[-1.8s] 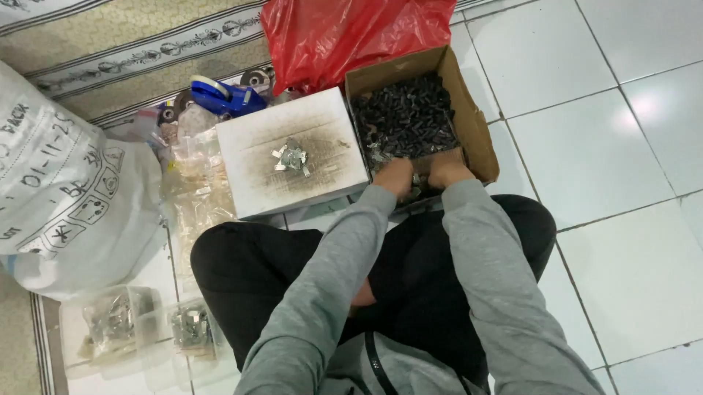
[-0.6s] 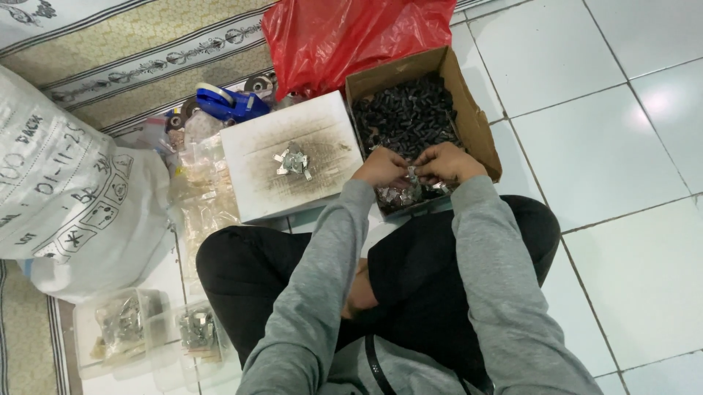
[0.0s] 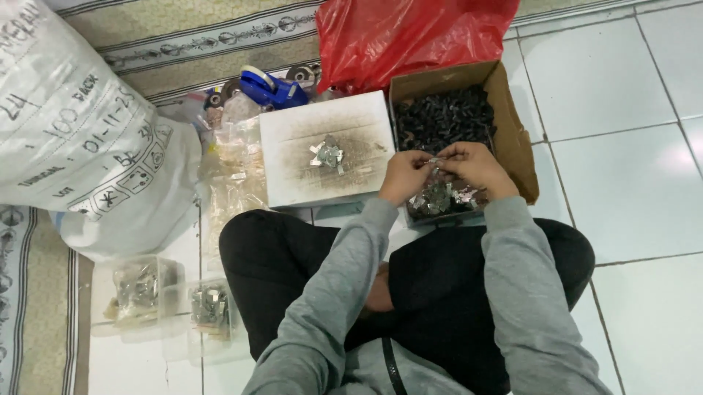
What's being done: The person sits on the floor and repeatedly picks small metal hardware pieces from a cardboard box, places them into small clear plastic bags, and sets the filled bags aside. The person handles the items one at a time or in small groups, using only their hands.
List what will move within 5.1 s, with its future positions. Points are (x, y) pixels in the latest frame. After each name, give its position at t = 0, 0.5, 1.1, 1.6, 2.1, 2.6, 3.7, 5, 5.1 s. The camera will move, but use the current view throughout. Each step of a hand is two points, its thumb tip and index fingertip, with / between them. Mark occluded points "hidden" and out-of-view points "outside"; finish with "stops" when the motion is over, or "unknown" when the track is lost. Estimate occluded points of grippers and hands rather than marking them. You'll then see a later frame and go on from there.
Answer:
small clear plastic bag: hidden hidden hidden hidden hidden (240, 141) (287, 169) (314, 236) (315, 236)
small bunch of silver metal pieces: (433, 161) (339, 148) (332, 153) stops
left hand: (432, 165)/(433, 157) (324, 150)/(325, 139) (311, 169)/(305, 152) (310, 161)/(309, 144) (250, 155)/(250, 149) (250, 148)/(243, 147) (282, 171)/(288, 179) (300, 240)/(289, 233) (306, 239)/(293, 234)
right hand: (437, 165)/(440, 158) (342, 147)/(342, 140) (344, 153)/(341, 137) (340, 155)/(342, 133) (346, 177)/(342, 160) (349, 173)/(348, 157) (326, 183)/(323, 178) (329, 243)/(333, 242) (330, 241)/(335, 243)

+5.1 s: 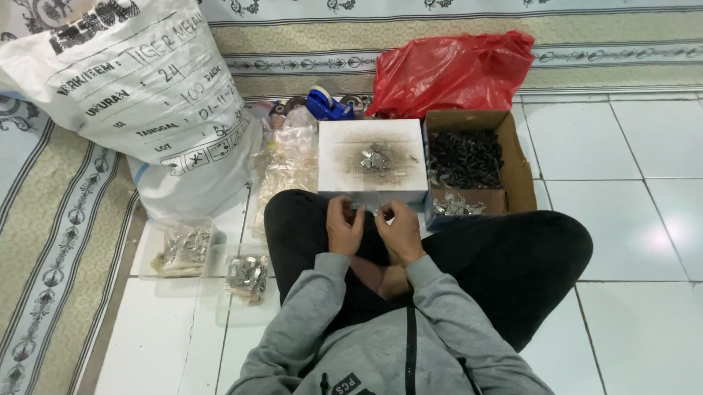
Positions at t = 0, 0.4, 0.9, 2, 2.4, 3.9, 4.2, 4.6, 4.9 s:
small clear plastic bag: (368, 205) (377, 213) (377, 206) (389, 213) (413, 218) (353, 130) stops
left hand: (362, 206)/(351, 201) (376, 208)/(376, 208) (378, 204)/(375, 206) (390, 219)/(390, 216) (410, 222)/(412, 214) (369, 126)/(362, 112) (364, 131)/(357, 116) (364, 133)/(357, 121) (365, 135)/(359, 121)
right hand: (379, 211)/(381, 214) (377, 217)/(377, 213) (376, 208)/(376, 205) (393, 214)/(394, 209) (418, 224)/(414, 218) (388, 118)/(391, 118) (367, 157)/(377, 137) (379, 149)/(379, 143) (386, 139)/(385, 135)

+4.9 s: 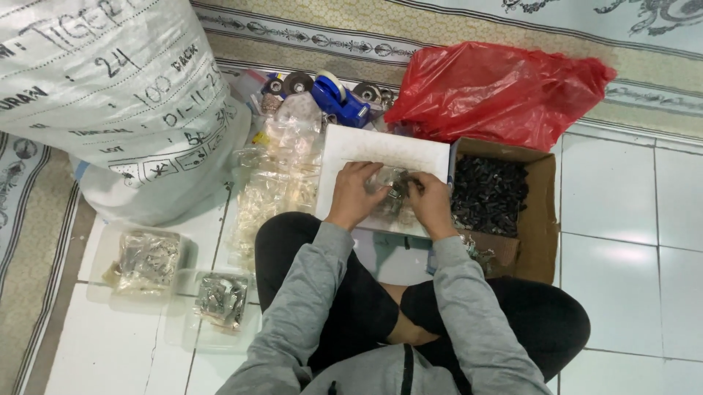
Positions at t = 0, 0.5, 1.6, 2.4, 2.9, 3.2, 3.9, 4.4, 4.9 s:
left hand: (388, 188)/(383, 166) (393, 192)/(389, 169) (387, 182)/(377, 163) (392, 191)/(385, 170) (390, 190)/(385, 170) (389, 189)/(384, 168) (389, 184)/(380, 167) (388, 190)/(382, 169) (381, 183)/(368, 166)
right hand: (410, 183)/(409, 176) (405, 171)/(406, 163) (389, 195)/(397, 180) (409, 168)/(413, 165) (390, 176)/(392, 171) (391, 179)/(392, 174) (401, 178)/(408, 165) (385, 180)/(385, 173) (385, 193)/(394, 170)

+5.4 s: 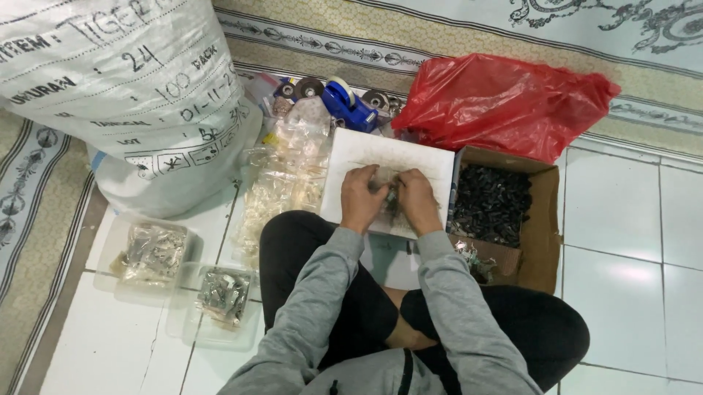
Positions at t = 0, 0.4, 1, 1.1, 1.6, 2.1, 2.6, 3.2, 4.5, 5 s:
small clear plastic bag: (379, 180) (382, 182) (381, 180) (381, 180) (376, 179) (376, 177) (377, 178) (381, 183) (365, 173) (373, 179)
left hand: (387, 185)/(377, 167) (388, 188)/(380, 168) (388, 187)/(381, 168) (388, 186)/(381, 167) (384, 182)/(373, 167) (385, 182)/(373, 169) (385, 183)/(375, 169) (389, 189)/(383, 170) (378, 173)/(366, 162) (384, 180)/(373, 169)
right hand: (401, 184)/(395, 179) (403, 167)/(403, 159) (393, 174)/(386, 163) (393, 172)/(387, 160) (394, 211)/(411, 186) (387, 191)/(390, 175) (395, 189)/(393, 180) (404, 170)/(408, 165) (393, 203)/(400, 186) (395, 206)/(392, 180)

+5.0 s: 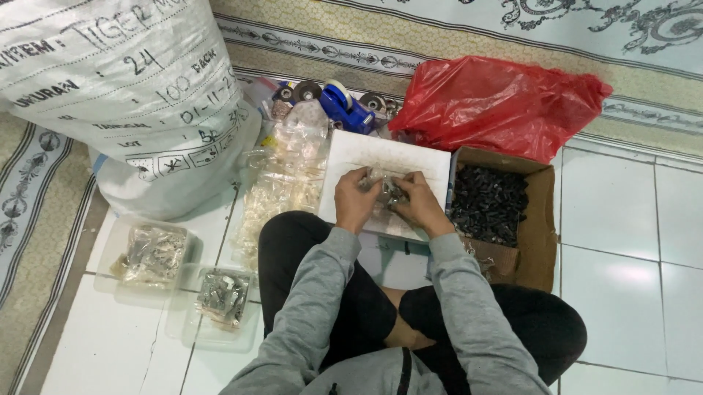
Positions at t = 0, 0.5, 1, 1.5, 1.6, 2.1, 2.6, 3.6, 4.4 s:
right hand: (393, 207)/(390, 181) (395, 198)/(396, 190) (397, 197)/(399, 188) (408, 175)/(411, 175) (403, 171)/(406, 171) (392, 180)/(392, 174) (393, 180)/(392, 174) (397, 178)/(392, 170) (393, 173)/(393, 172)

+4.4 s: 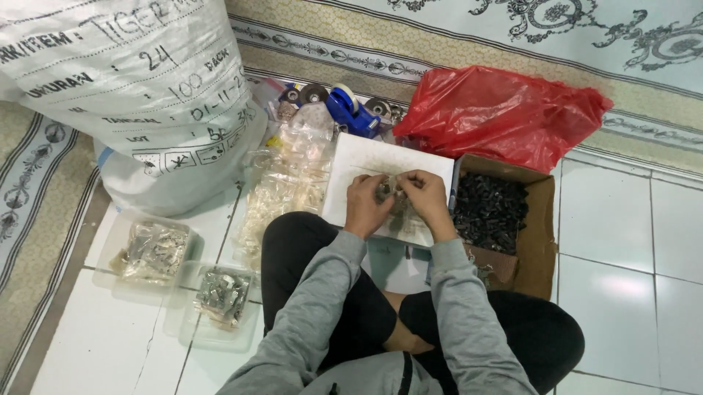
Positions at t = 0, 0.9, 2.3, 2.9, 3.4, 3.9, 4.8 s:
small clear plastic bag: (384, 189) (355, 177) (379, 188) (369, 182) (372, 183) (376, 186) (379, 189)
left hand: (392, 196)/(387, 178) (364, 177)/(353, 166) (386, 194)/(380, 176) (377, 186)/(369, 171) (380, 187)/(371, 173) (384, 194)/(379, 174) (387, 194)/(381, 176)
right hand: (400, 178)/(399, 176) (378, 188)/(374, 181) (402, 188)/(402, 182) (397, 199)/(410, 175) (392, 199)/(393, 189) (404, 187)/(406, 183) (387, 176)/(384, 174)

